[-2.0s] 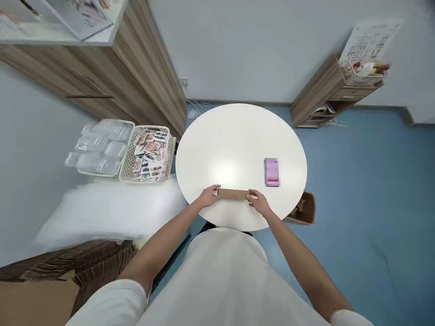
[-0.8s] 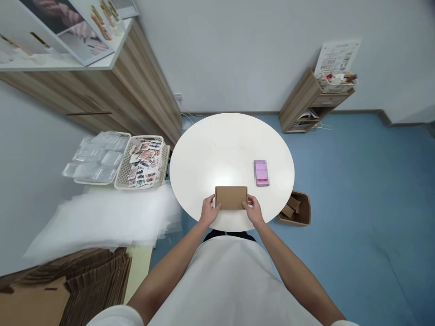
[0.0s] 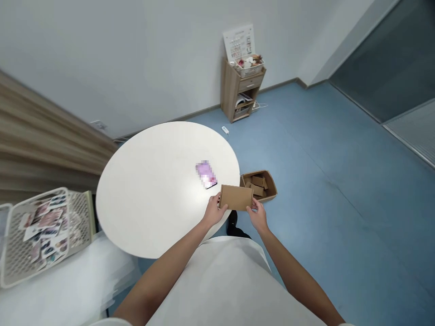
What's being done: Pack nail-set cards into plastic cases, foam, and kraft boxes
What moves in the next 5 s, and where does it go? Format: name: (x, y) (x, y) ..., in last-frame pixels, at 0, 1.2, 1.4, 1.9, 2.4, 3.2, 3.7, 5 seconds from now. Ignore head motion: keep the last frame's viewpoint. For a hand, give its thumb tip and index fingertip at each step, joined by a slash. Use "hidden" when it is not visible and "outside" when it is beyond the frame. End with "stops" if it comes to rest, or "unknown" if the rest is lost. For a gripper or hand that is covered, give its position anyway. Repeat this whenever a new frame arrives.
folded kraft box: (237, 197) (256, 180) (256, 180) hidden hidden hidden hidden hidden
left hand: (226, 205)/(222, 192) (226, 201)/(221, 198) (206, 213)/(202, 210) (169, 230)/(170, 226) (150, 235)/(151, 229) (46, 275)/(48, 270) (14, 243)/(38, 233) outside/(38, 230)
right hand: (249, 207)/(252, 198) (256, 189)/(253, 184) (228, 190)/(224, 183) (202, 188)/(204, 180) (183, 200)/(184, 190) (74, 243)/(70, 239) (49, 227)/(45, 220) (46, 227)/(47, 222)

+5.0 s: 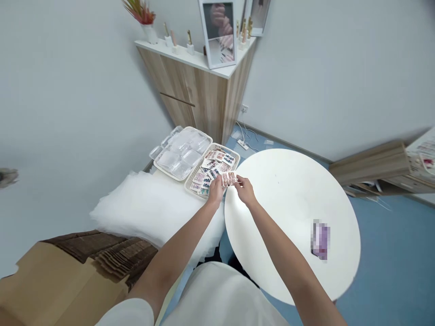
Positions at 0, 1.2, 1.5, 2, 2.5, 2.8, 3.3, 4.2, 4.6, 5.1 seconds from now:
pink nail-set card: (229, 178) (261, 215) stops
clear hinged plastic case: hidden hidden hidden hidden hidden (192, 159) (197, 160) (314, 262) (329, 279) (325, 285)
left hand: (218, 175)/(225, 177) (258, 211)/(259, 217) (259, 213)/(258, 212) (250, 220)/(243, 214) (191, 171)/(191, 168) (179, 156)/(182, 156) (190, 159)/(189, 157) (314, 275)/(303, 248) (330, 299)/(322, 260) (327, 305)/(318, 265)
right hand: (237, 184)/(233, 177) (264, 225)/(262, 220) (264, 226)/(262, 217) (267, 223)/(267, 215) (211, 176)/(210, 167) (198, 163)/(201, 154) (205, 159)/(206, 156) (310, 275)/(306, 257) (326, 294)/(317, 269) (323, 299)/(312, 273)

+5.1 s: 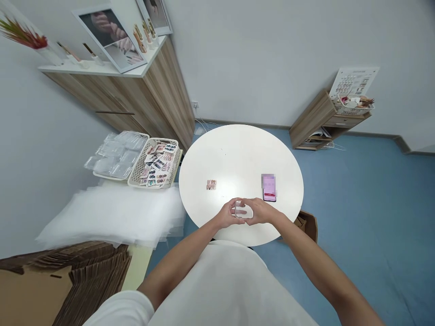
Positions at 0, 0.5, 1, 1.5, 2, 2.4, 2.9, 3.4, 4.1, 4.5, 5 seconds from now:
clear hinged plastic case: (243, 210) (238, 211) (234, 205) (236, 199) (235, 197) stops
left hand: (245, 224)/(244, 200) (238, 216)/(238, 203) (230, 209)/(231, 207) (234, 205)/(232, 202) (231, 203)/(230, 197) (233, 204)/(231, 197) (230, 206)/(228, 201) (223, 214)/(220, 209) (167, 222)/(163, 216) (156, 208)/(155, 202) (202, 189)/(202, 184)
right hand: (247, 222)/(240, 208) (241, 221)/(235, 209) (246, 186)/(243, 191) (244, 196)/(245, 192) (240, 196)/(240, 194) (239, 199)/(239, 196) (243, 199)/(246, 193) (242, 212)/(239, 208) (180, 217)/(177, 214) (166, 201)/(165, 194) (212, 192)/(220, 184)

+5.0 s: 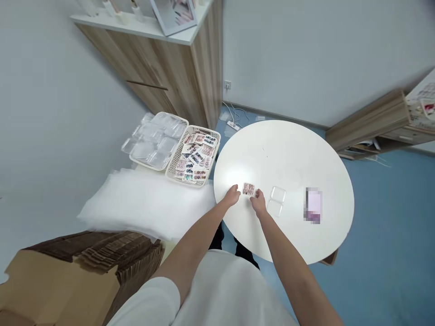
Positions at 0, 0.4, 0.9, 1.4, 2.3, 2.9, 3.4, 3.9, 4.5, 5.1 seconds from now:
pink nail-set card: (249, 189) (250, 190) (248, 192) (271, 205) (276, 210) (274, 211) (284, 226) (287, 231) (276, 222) (252, 191)
clear hinged plastic case: (275, 205) (275, 205) (275, 205) (275, 205) (275, 205) (275, 208) (285, 223) (290, 230) (277, 222) (252, 191)
left hand: (241, 194)/(239, 186) (246, 193)/(242, 185) (244, 190)/(246, 188) (266, 201)/(267, 200) (275, 218)/(272, 204) (271, 213)/(269, 206) (280, 225)/(277, 221) (284, 230)/(280, 225) (274, 229)/(268, 217) (250, 194)/(247, 187)
right hand: (252, 199)/(259, 190) (250, 198)/(257, 189) (251, 199)/(254, 189) (278, 213)/(277, 204) (276, 220)/(280, 208) (281, 214)/(281, 207) (296, 231)/(291, 220) (319, 219)/(301, 217) (285, 229)/(286, 212) (256, 200)/(255, 193)

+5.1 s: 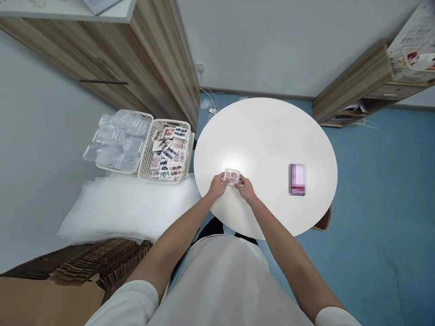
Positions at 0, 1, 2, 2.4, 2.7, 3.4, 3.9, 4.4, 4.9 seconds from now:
pink nail-set card: (232, 177) (231, 167) stops
clear hinged plastic case: (232, 177) (231, 167) stops
white foam sheet: hidden hidden hidden (159, 204) (196, 191) (256, 189) stops
left hand: (229, 180)/(226, 174) (220, 191)/(220, 182) (144, 213)/(146, 208) (168, 223)/(175, 214) (205, 221)/(215, 215) (239, 210)/(248, 208) (247, 219)/(246, 211) (226, 176)/(223, 170) unknown
right hand: (235, 185)/(234, 179) (239, 187)/(242, 176) (158, 211)/(156, 200) (160, 195)/(165, 189) (215, 194)/(219, 184) (278, 212)/(279, 207) (272, 216)/(266, 210) (243, 183)/(242, 174) (236, 180)/(238, 170)

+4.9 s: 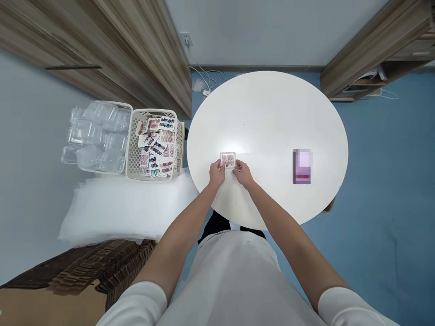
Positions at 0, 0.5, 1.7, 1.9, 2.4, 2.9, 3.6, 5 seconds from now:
pink nail-set card: (228, 159) (257, 191) (259, 191) (259, 191) (258, 192) (259, 191) (259, 199) hidden
clear hinged plastic case: (228, 159) (257, 191) (259, 191) (259, 191) (258, 192) (259, 191) (259, 199) hidden
right hand: (234, 171)/(236, 161) (267, 205)/(265, 192) (269, 199)/(266, 201) (273, 200)/(271, 198) (262, 196)/(263, 186) (261, 197)/(264, 187) (261, 213)/(258, 202) (262, 186)/(260, 183)

